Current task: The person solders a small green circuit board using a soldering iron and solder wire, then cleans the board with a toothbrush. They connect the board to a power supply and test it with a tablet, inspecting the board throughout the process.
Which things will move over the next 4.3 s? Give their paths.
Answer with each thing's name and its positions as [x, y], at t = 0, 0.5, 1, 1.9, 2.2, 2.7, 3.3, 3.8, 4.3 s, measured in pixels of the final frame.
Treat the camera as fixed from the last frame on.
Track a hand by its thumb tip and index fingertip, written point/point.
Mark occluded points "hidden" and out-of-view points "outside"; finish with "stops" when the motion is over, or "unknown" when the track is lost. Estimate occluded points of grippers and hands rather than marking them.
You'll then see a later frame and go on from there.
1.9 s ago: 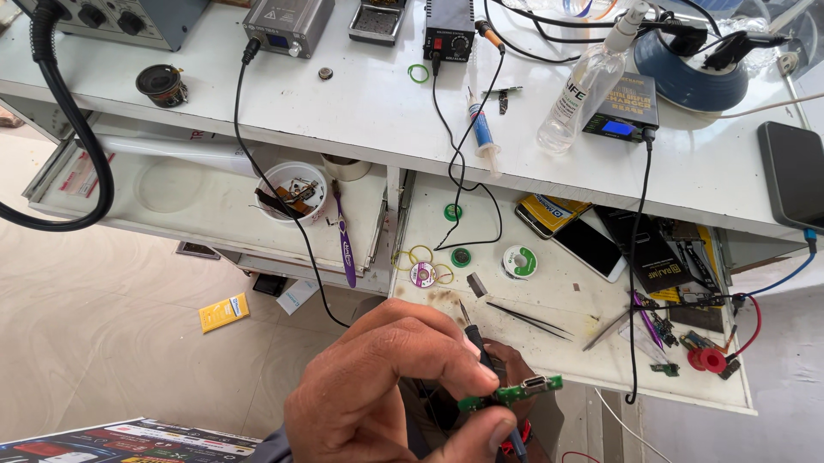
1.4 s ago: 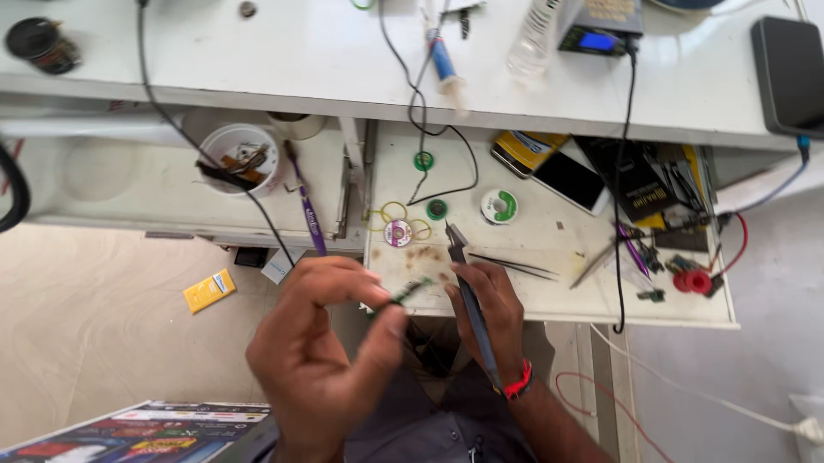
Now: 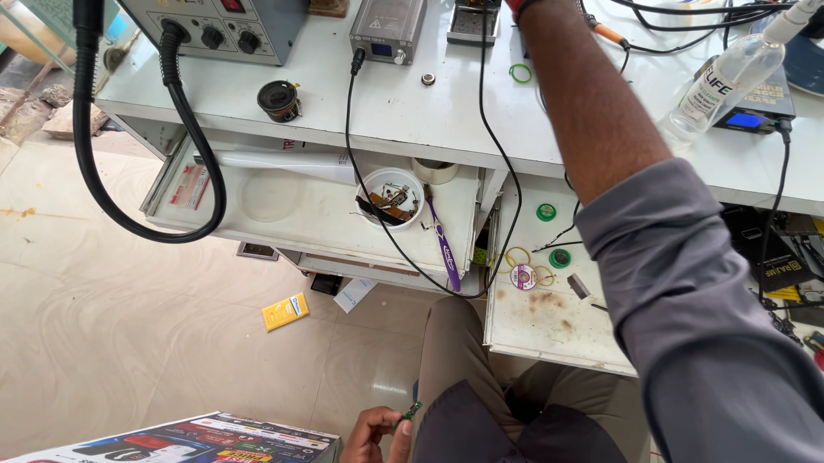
small green circuit board: [409, 412] [441, 405] [479, 398] [614, 370] [616, 372] [711, 377] [769, 356] [764, 347] [764, 346]
left hand: [403, 425]/[394, 422] [402, 399]/[391, 396] [470, 409]/[466, 395] [608, 372]/[603, 363] [609, 374]/[604, 365] [702, 380]/[700, 368] [761, 354]/[758, 339] [758, 345]/[753, 331] [758, 342]/[753, 332]

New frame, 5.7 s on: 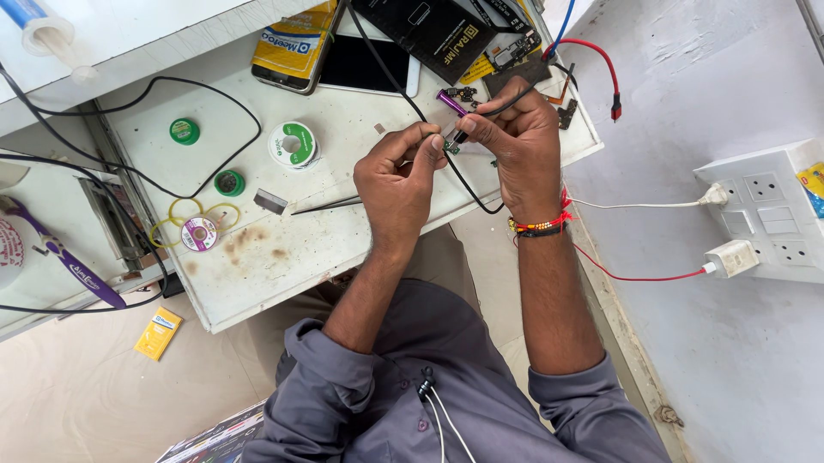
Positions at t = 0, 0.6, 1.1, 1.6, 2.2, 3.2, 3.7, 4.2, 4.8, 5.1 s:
small green circuit board: [448, 144] [452, 142] [454, 151] [455, 160] [452, 157] [461, 163] stops
multi-head charging cable with blue, red and black leads: [547, 55] [549, 53] [548, 38] [540, 42] stops
left hand: [439, 137]/[437, 128] [443, 141]/[440, 128] [444, 157]/[441, 145] [447, 163]/[445, 160] [445, 161]/[445, 162] [455, 167]/[452, 175] [452, 162]/[447, 164] [457, 170]/[450, 164] [457, 172]/[455, 175] [455, 172]/[454, 172]
right hand: [466, 119]/[488, 113] [475, 115]/[485, 111] [481, 124]/[482, 127] [477, 128]/[479, 126] [463, 138]/[472, 148] [464, 141]/[473, 151] [465, 139]/[473, 151] [468, 142]/[477, 152] [464, 144]/[472, 152] [469, 139]/[475, 147]

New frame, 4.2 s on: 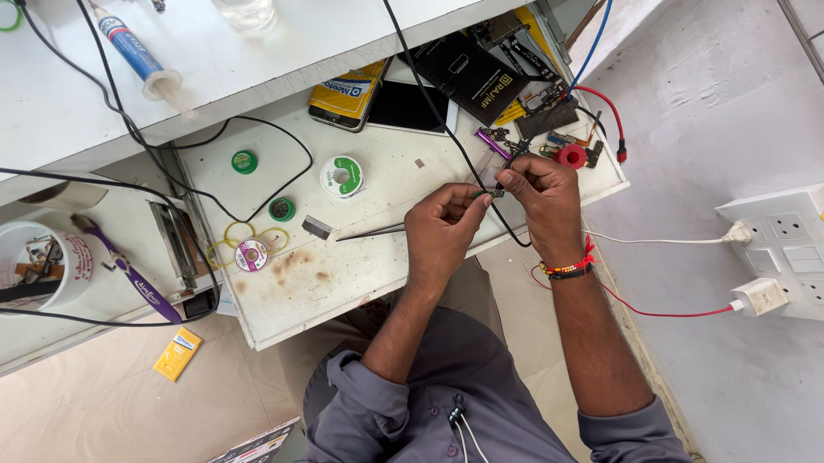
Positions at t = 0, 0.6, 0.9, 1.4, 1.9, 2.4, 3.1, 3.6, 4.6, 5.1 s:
multi-head charging cable with blue, red and black leads: [568, 93] [563, 87] [566, 90] [565, 86] stops
right hand: [498, 174]/[506, 184] [494, 177]/[500, 184] [499, 172]/[504, 179] outside outside outside outside outside outside outside

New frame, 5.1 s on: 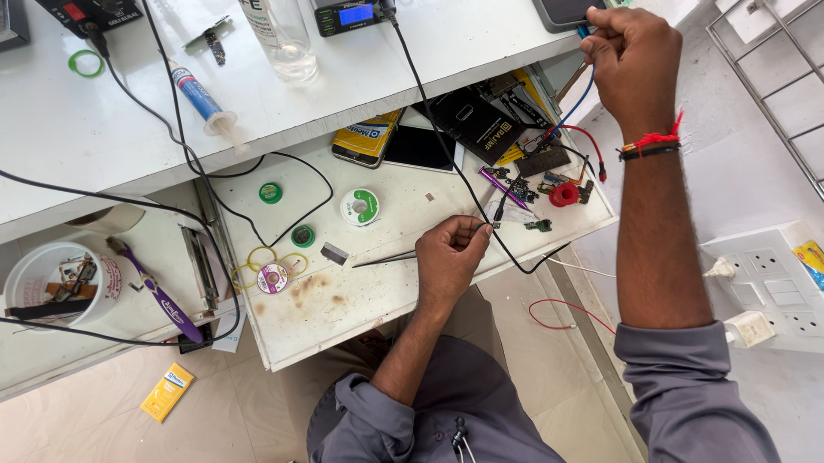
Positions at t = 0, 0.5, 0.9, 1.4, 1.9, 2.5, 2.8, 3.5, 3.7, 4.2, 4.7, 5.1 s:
right hand: [590, 35]/[589, 16] [583, 31]/[585, 11] [599, 33]/[588, 17] [594, 36]/[588, 16] [598, 62]/[605, 22] [591, 45]/[592, 41] [592, 46]/[595, 53] [577, 48]/[586, 44] [589, 92]/[591, 89] [515, 202]/[512, 196] [504, 198]/[496, 198] [496, 203]/[493, 207]

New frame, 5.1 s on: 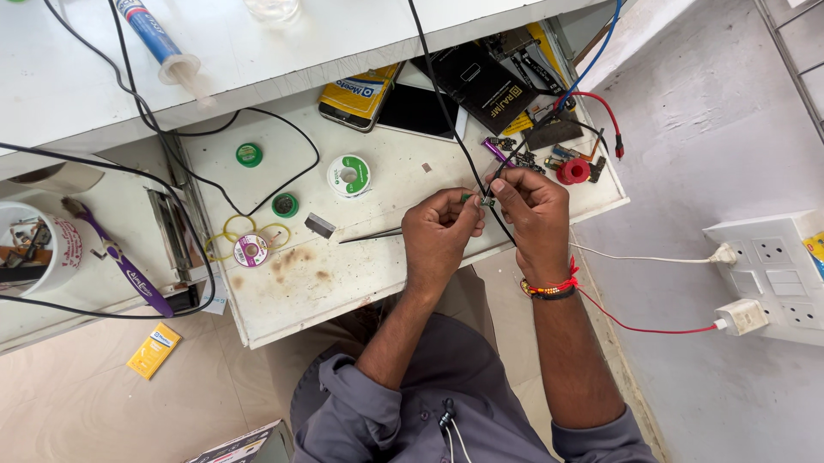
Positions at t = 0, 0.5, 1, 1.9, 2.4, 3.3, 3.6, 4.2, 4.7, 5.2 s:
small green circuit board: [479, 199] [482, 202] [480, 201] [471, 295] [423, 318] [408, 264] stops
left hand: [477, 200]/[479, 198] [478, 201]/[480, 200] [476, 202]/[478, 199] [470, 299]/[466, 280] [418, 323]/[415, 309] [406, 267]/[404, 258] stops
right hand: [496, 183]/[493, 187] [500, 181]/[497, 185] [500, 181]/[498, 181] [500, 180]/[507, 163] [502, 169]/[499, 161] outside outside outside outside [566, 33]/outside

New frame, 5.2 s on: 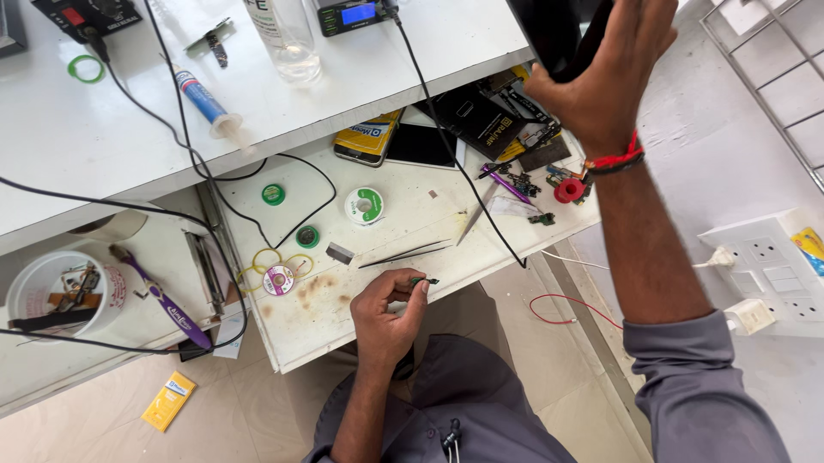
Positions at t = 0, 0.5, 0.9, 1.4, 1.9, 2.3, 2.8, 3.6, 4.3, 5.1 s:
dark smartphone in grey case: [561, 26] [575, 24] [568, 22] [568, 21] [570, 11] [567, 12] [577, 13] outside outside outside
right hand: [548, 67]/outside [536, 81]/[628, 0] [530, 85]/[615, 5] [526, 82]/outside [520, 82]/outside [522, 81]/outside [526, 81]/outside [530, 64]/outside [536, 19]/outside unknown

